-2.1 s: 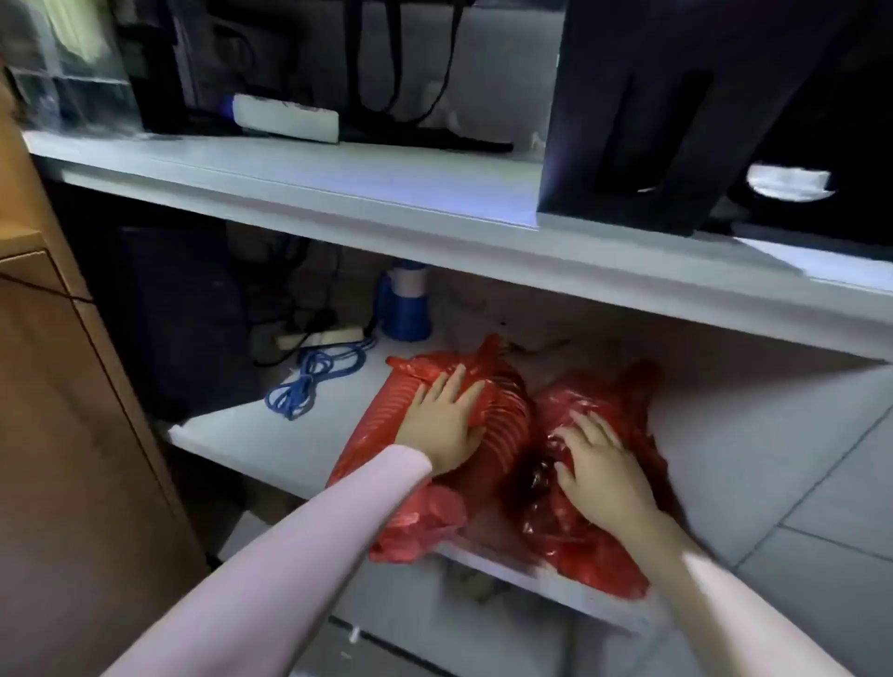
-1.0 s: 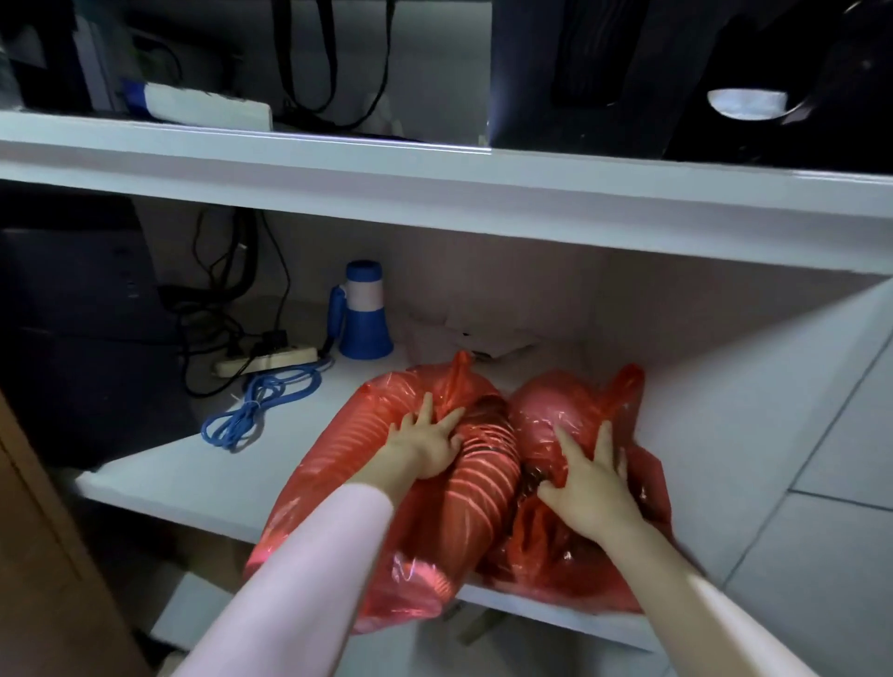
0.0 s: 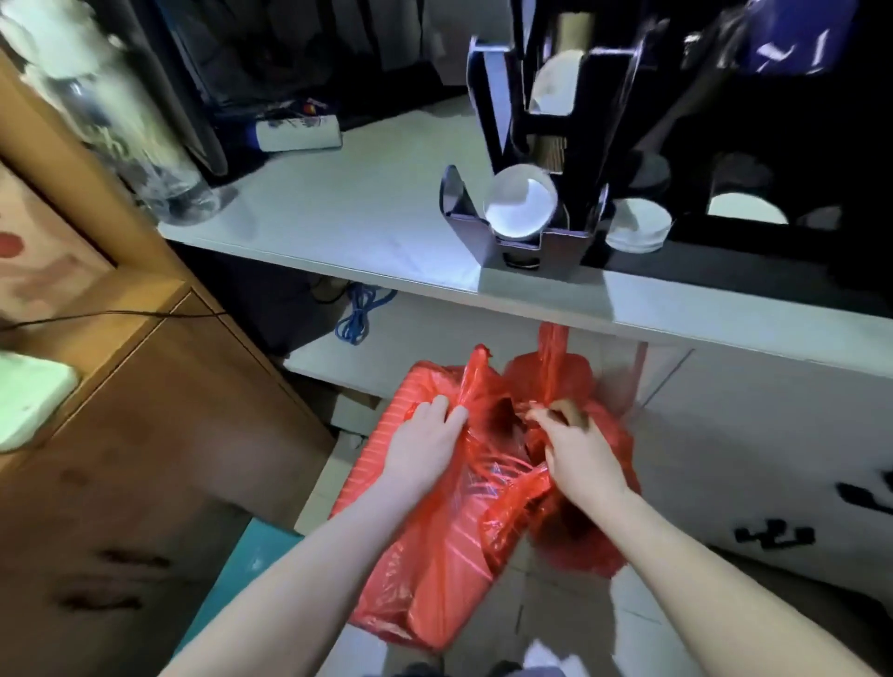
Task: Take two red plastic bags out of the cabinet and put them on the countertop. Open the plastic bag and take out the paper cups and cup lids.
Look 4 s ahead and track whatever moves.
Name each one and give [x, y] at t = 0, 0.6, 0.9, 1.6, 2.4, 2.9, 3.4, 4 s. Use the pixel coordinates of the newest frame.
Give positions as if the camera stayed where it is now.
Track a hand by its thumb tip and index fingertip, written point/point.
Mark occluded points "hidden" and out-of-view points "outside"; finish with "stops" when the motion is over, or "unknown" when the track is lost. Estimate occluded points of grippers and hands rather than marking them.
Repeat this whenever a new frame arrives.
large red plastic bag: [426, 503] outside hidden hidden hidden hidden hidden hidden
small red plastic bag: [569, 461] outside hidden hidden hidden hidden hidden hidden
left hand: [455, 426]/[458, 415] outside unknown
right hand: [554, 444]/[526, 409] outside unknown

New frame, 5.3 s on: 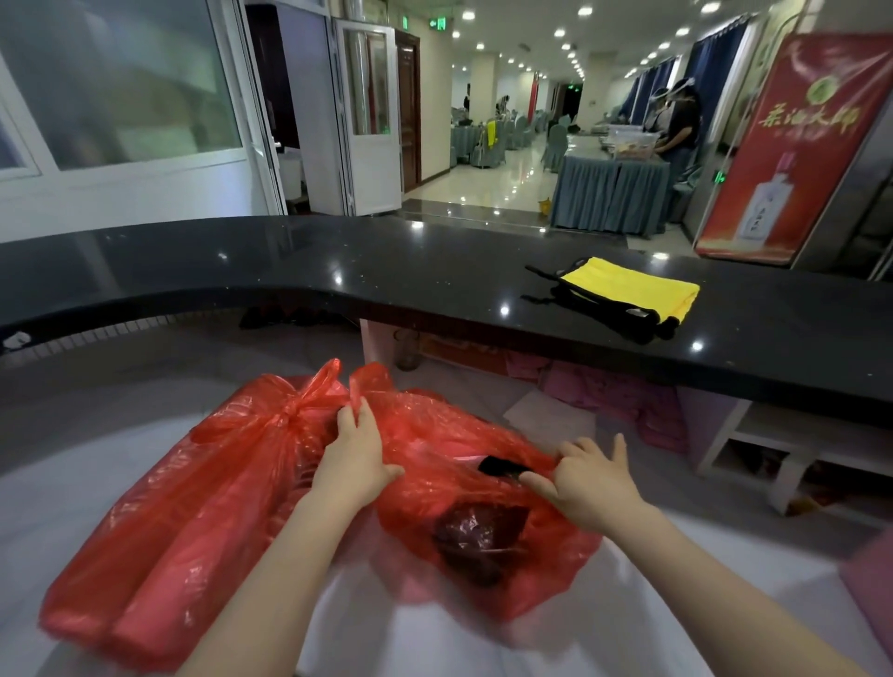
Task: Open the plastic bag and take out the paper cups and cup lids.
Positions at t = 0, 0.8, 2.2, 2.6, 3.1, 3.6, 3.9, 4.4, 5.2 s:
large red plastic bag: [198, 516] [198, 516] [198, 516] [198, 516] [198, 516] [198, 516] [198, 516] [198, 516] [185, 502]
small red plastic bag: [477, 500] [502, 534] [513, 525] [511, 517] [515, 508] [522, 509] [448, 463] stops
left hand: [406, 465]/[359, 393] [446, 603]/[429, 484] [425, 519]/[442, 468] [432, 523]/[447, 442] [453, 508]/[471, 425] [461, 498]/[473, 428] [457, 474]/[460, 411] [278, 493]/[282, 430] [207, 548]/[227, 504]
right hand: [519, 472]/[563, 500] [606, 600]/[594, 529] [622, 575]/[635, 520] [621, 560]/[567, 519] [590, 553]/[604, 474] [599, 527]/[600, 461] [573, 493]/[563, 451] [394, 478]/[383, 456] [282, 448]/[280, 428]

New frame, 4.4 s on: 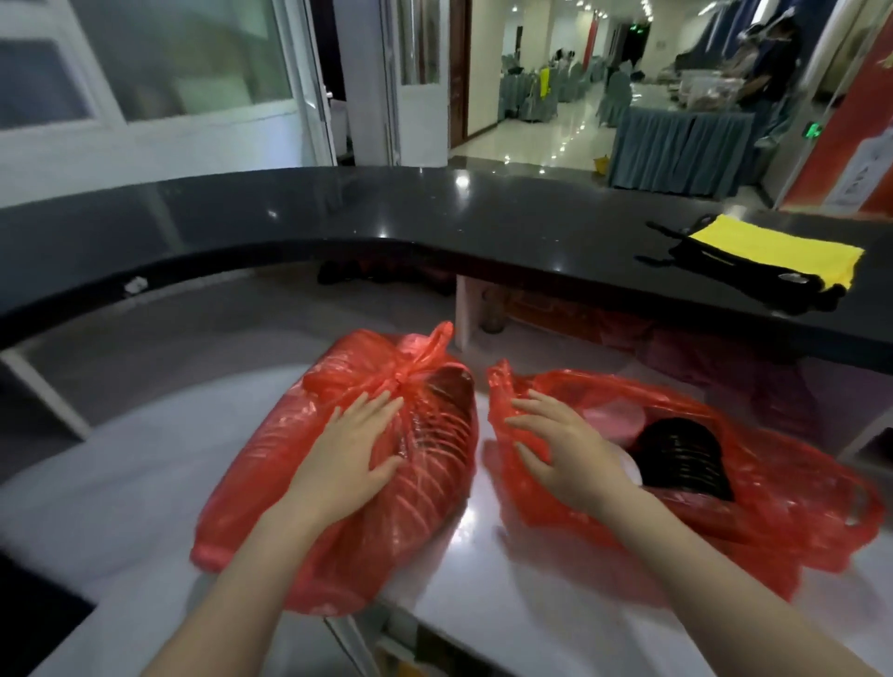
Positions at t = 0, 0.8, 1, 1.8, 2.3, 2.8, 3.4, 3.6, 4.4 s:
large red plastic bag: [349, 468] [339, 464] [326, 460] [331, 449] [332, 455] [332, 466] [332, 466] [331, 466] [338, 456]
left hand: [401, 452]/[401, 388] [329, 499]/[344, 458] [278, 473]/[304, 440] [282, 456]/[280, 408] [320, 546]/[304, 555] [254, 567]/[273, 546] [249, 469]/[239, 455] [255, 494]/[242, 449] [252, 549]/[243, 448]
right hand: [519, 445]/[505, 421] [391, 406]/[385, 385] [393, 405]/[404, 384] [378, 429]/[338, 411] [425, 494]/[413, 500] [467, 512]/[420, 451] [505, 492]/[421, 455] [510, 499]/[417, 433] [397, 456]/[389, 377]

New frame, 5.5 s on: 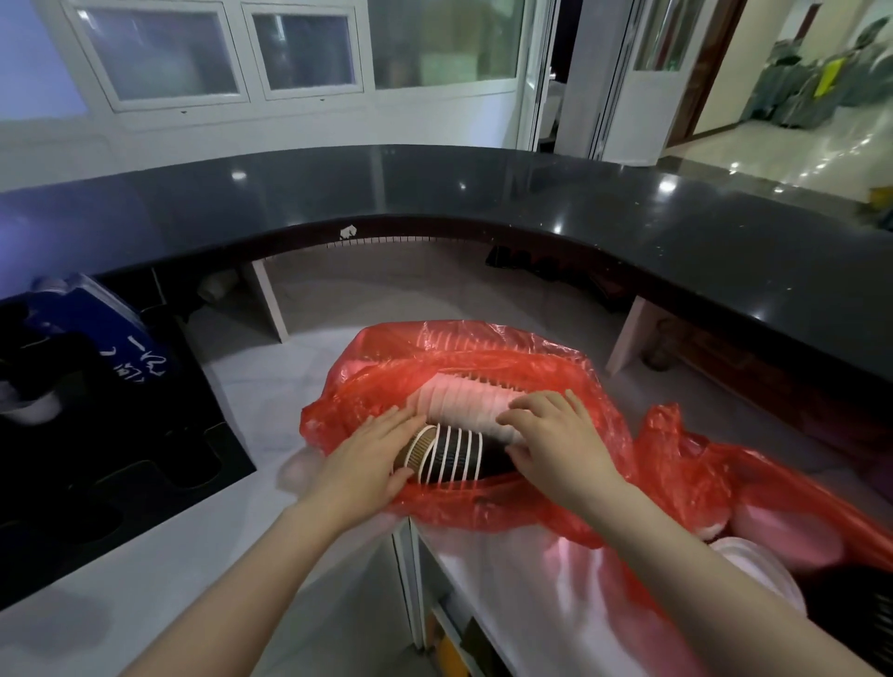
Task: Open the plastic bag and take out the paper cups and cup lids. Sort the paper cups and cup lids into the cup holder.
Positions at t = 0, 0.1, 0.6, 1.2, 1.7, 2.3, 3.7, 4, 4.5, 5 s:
stack of brown ribbed paper cups: [413, 451] [410, 450] [390, 446] [392, 442] [374, 443] [361, 422] hidden hidden hidden hidden
stack of black ribbed paper cups: [472, 458] [471, 457] [457, 472] [476, 466] [467, 450] [465, 420] hidden hidden hidden hidden
left hand: [416, 463]/[427, 401] [414, 467]/[427, 410] [394, 486]/[406, 443] [386, 457]/[367, 407] [342, 448]/[351, 404] [340, 446]/[357, 406] unknown
right hand: [514, 445]/[498, 416] [497, 455]/[486, 426] [480, 495]/[471, 423] [492, 501]/[485, 429] [473, 496]/[476, 410] [454, 458]/[471, 387] unknown

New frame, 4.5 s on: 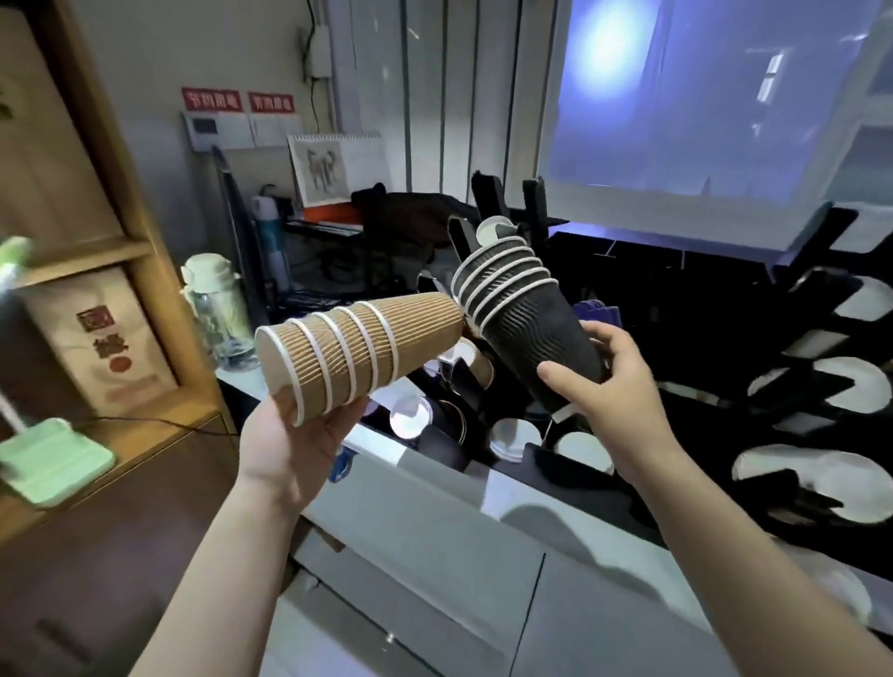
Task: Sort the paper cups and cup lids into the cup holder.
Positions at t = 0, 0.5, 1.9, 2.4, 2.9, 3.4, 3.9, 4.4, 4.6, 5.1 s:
stack of brown ribbed paper cups: [357, 352] [291, 344] [318, 363] [351, 356] [478, 319] [460, 340] [461, 346] [461, 346] [461, 346] hidden
stack of black ribbed paper cups: [527, 324] [441, 358] [421, 416] [424, 416] [424, 416] [424, 416] [424, 416] [424, 416] [424, 416] hidden
left hand: [301, 369]/[332, 338] [226, 348]/[248, 326] [240, 356]/[261, 335] [259, 339]/[276, 327] [336, 344]/[349, 324] [380, 372]/[401, 328] [384, 379]/[402, 315] [639, 503]/[715, 419] outside unknown
right hand: [541, 369]/[571, 328] [422, 363]/[465, 341] [384, 419]/[407, 367] [321, 380]/[359, 308] [438, 329]/[490, 273] [439, 350]/[431, 293] [427, 347]/[452, 295] [761, 554]/[767, 494] outside unknown

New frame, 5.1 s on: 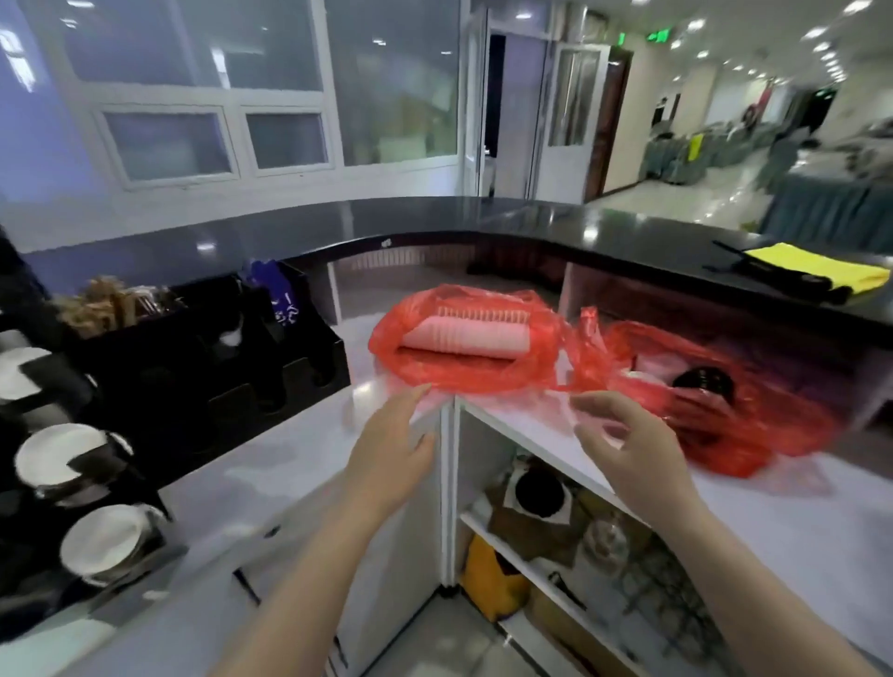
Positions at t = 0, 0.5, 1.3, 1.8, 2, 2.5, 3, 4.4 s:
large red plastic bag: [470, 342] [470, 342] [470, 342] [476, 342] [476, 348] [490, 337] [493, 320] [489, 321]
stack of white paper cups: [467, 336] [467, 336] [467, 336] [467, 336] [457, 333] [475, 333] [461, 298] [466, 314]
left hand: [427, 430]/[430, 375] [440, 326]/[455, 311] [423, 332]/[415, 313] [414, 337]/[405, 314] [394, 325]/[396, 324] [395, 325]/[397, 322] [421, 316]/[424, 309] [443, 310]/[432, 308]
right hand: [575, 424]/[565, 399] [625, 335]/[615, 336] [512, 320]/[506, 298] [472, 331]/[473, 320] [460, 337]/[460, 318] [458, 345]/[446, 317] [450, 319]/[450, 277] [540, 345]/[549, 319]

